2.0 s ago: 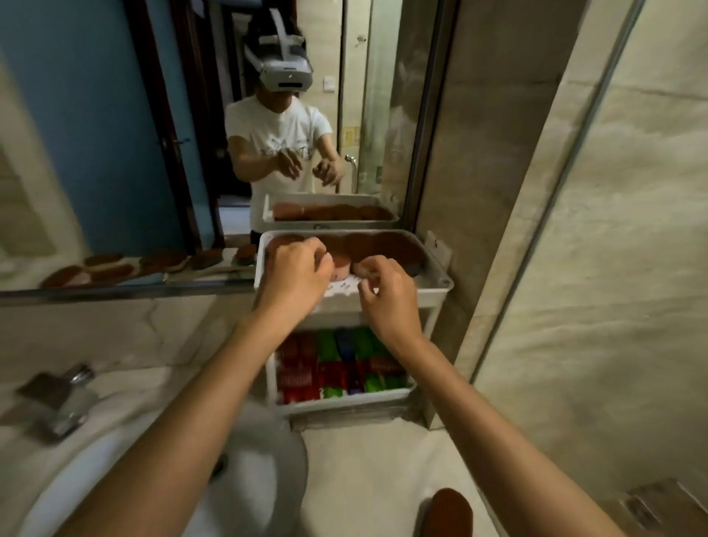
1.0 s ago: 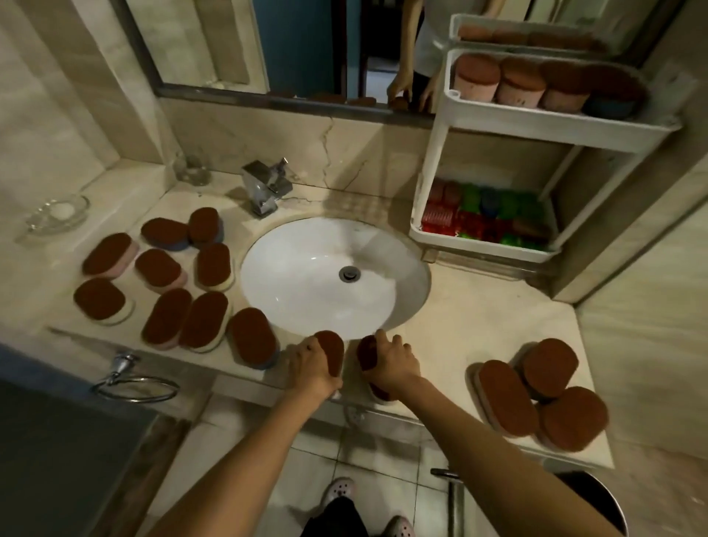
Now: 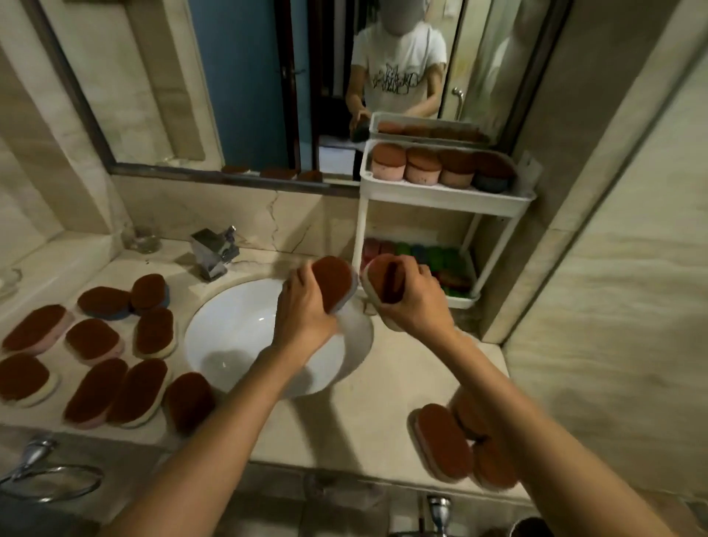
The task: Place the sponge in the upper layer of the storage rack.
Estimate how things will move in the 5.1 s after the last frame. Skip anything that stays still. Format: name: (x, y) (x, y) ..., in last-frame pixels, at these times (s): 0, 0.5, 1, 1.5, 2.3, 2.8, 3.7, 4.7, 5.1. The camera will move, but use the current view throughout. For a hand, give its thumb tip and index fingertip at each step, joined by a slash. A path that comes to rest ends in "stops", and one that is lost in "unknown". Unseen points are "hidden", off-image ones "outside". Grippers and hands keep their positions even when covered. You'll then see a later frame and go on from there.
blue oval sponge with brown top: (331, 285) (413, 146) (430, 163) (425, 172) (416, 172) stops
yellow oval sponge with brown top: (386, 283) (490, 157) (476, 169) (473, 180) (484, 181) stops
pink oval sponge with brown top: (442, 442) (442, 442) (442, 442) (442, 442) (442, 442) (466, 432) (430, 253) (400, 139) (398, 141)
blue oval sponge with brown top: (467, 414) (467, 414) (467, 414) (467, 414) (467, 414) (488, 399) (470, 262) (433, 145) (432, 143)
left hand: (341, 318)/(313, 260) (400, 177)/(403, 120) (420, 172)/(432, 143) (433, 175)/(436, 158) (452, 284)/(459, 276) (477, 466)/(452, 394) (450, 285)/(446, 212) (410, 148)/(421, 108) (399, 160)/(403, 118)
right hand: (369, 301)/(394, 260) (481, 181)/(494, 130) (471, 179)/(467, 151) (469, 181)/(460, 169) (480, 316)/(477, 305) (473, 390)/(496, 386) (452, 259)/(491, 233) (420, 127)/(437, 124) (421, 142)/(440, 122)

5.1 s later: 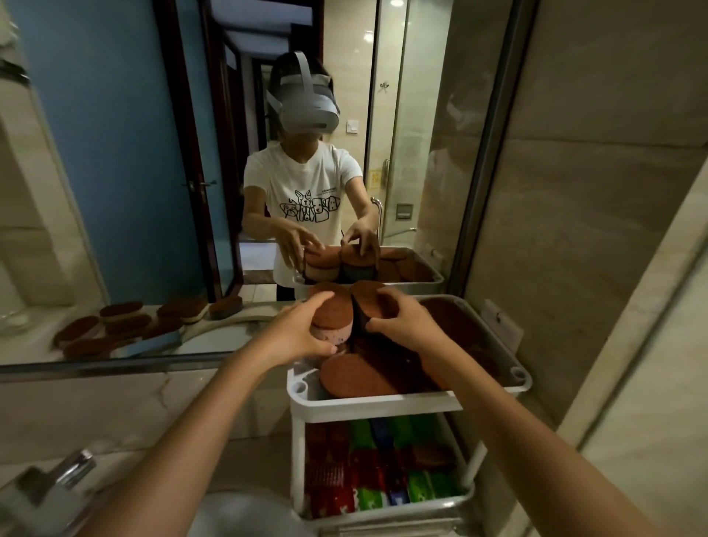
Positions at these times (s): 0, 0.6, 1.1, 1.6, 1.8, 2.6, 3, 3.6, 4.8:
pink oval sponge with brown top: hidden hidden hidden hidden hidden outside outside outside (405, 448)
blue oval sponge with brown top: outside outside outside outside outside outside outside outside (332, 404)
left hand: (338, 348)/(334, 285) (334, 340)/(328, 297) (333, 339)/(327, 300) (333, 313)/(321, 286) (338, 312)/(334, 299) outside outside outside (329, 455)/(312, 400)
right hand: (364, 322)/(380, 286) (358, 328)/(373, 286) (363, 331)/(373, 290) (364, 323)/(382, 276) (398, 331)/(396, 302) outside outside outside (392, 460)/(415, 417)

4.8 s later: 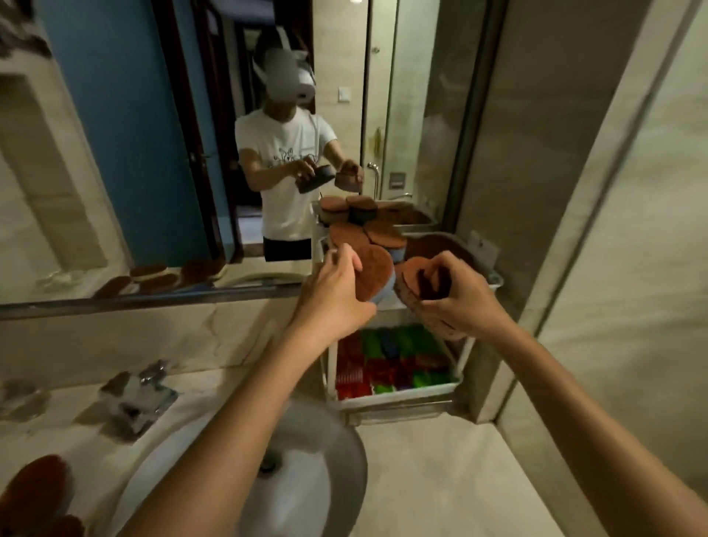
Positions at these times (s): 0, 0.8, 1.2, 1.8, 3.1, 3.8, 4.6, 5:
pink oval sponge with brown top: (423, 282) (463, 214) (455, 232) (460, 241) (458, 236) stops
blue oval sponge with brown top: (372, 273) (426, 216) (421, 232) stops
left hand: (373, 301)/(362, 266) (437, 194)/(405, 194) (410, 206)/(409, 209) (426, 236)/(418, 227) (425, 251)/(429, 225) (299, 283)/(299, 274) outside outside
right hand: (412, 305)/(426, 281) (447, 206)/(448, 206) (437, 223)/(437, 224) (446, 222)/(438, 227) (451, 221)/(439, 237) (342, 281)/(326, 279) outside outside

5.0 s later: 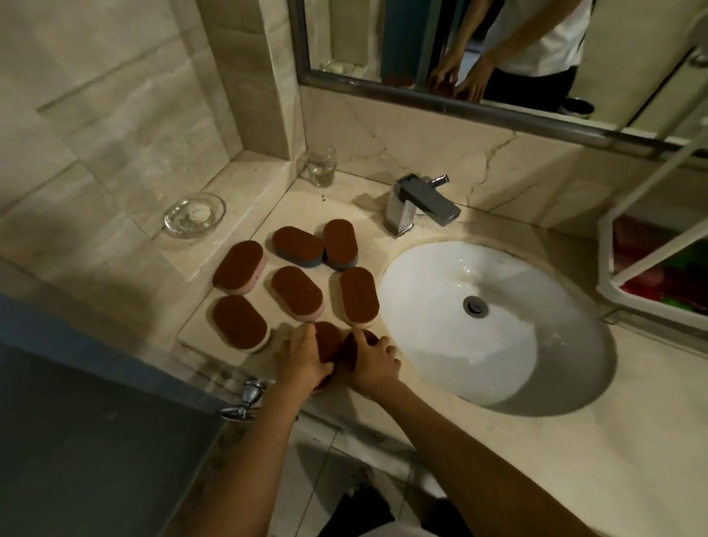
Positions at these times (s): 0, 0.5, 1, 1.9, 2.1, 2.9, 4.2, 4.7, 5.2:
pink oval sponge with brown top: (322, 349) (360, 306) outside outside outside outside hidden hidden hidden
yellow oval sponge with brown top: (360, 352) (423, 320) outside outside outside outside hidden hidden hidden
yellow oval sponge with brown top: (358, 295) (358, 295) (358, 295) (358, 295) (358, 295) (358, 295) (358, 295) (357, 288) (356, 273)
left hand: (332, 362)/(312, 325) (368, 318)/(337, 273) outside outside outside outside (383, 285)/(376, 283) (314, 307)/(273, 269) (326, 294)/(289, 245)
right hand: (342, 362)/(354, 323) (406, 345)/(421, 277) outside outside outside outside (421, 279)/(404, 270) (334, 309)/(350, 270) (338, 289)/(362, 251)

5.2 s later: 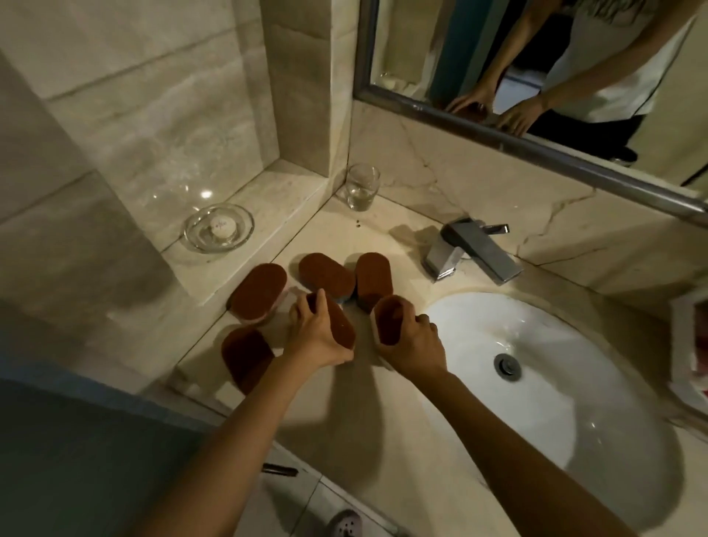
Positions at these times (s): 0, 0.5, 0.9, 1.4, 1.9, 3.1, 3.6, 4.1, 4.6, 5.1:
pink oval sponge with brown top: (331, 326) (598, 212) outside outside outside outside outside outside outside outside
yellow oval sponge with brown top: (391, 323) (701, 207) outside outside outside outside outside outside outside outside
left hand: (355, 347)/(319, 281) (609, 270)/(588, 118) outside outside outside outside outside outside outside (415, 341)/(410, 337)
right hand: (370, 343)/(401, 299) (657, 235)/outside outside outside outside outside outside outside outside (462, 347)/(455, 332)

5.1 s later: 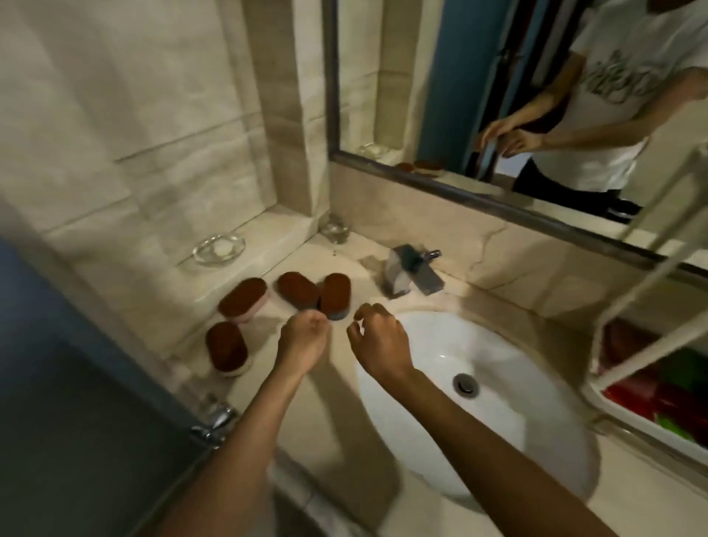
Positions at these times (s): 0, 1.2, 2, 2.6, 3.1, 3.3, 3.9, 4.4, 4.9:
yellow oval sponge with brown top: (227, 348) (224, 306) (468, 157) outside outside outside outside outside outside
blue oval sponge with brown top: (298, 290) (285, 287) (555, 179) outside outside outside outside outside outside
left hand: (323, 316)/(327, 318) (255, 319)/(229, 292) (494, 198)/(464, 131) outside outside outside outside outside outside
right hand: (353, 320)/(358, 314) (285, 301)/(299, 278) (534, 204)/(585, 183) outside outside outside outside outside outside

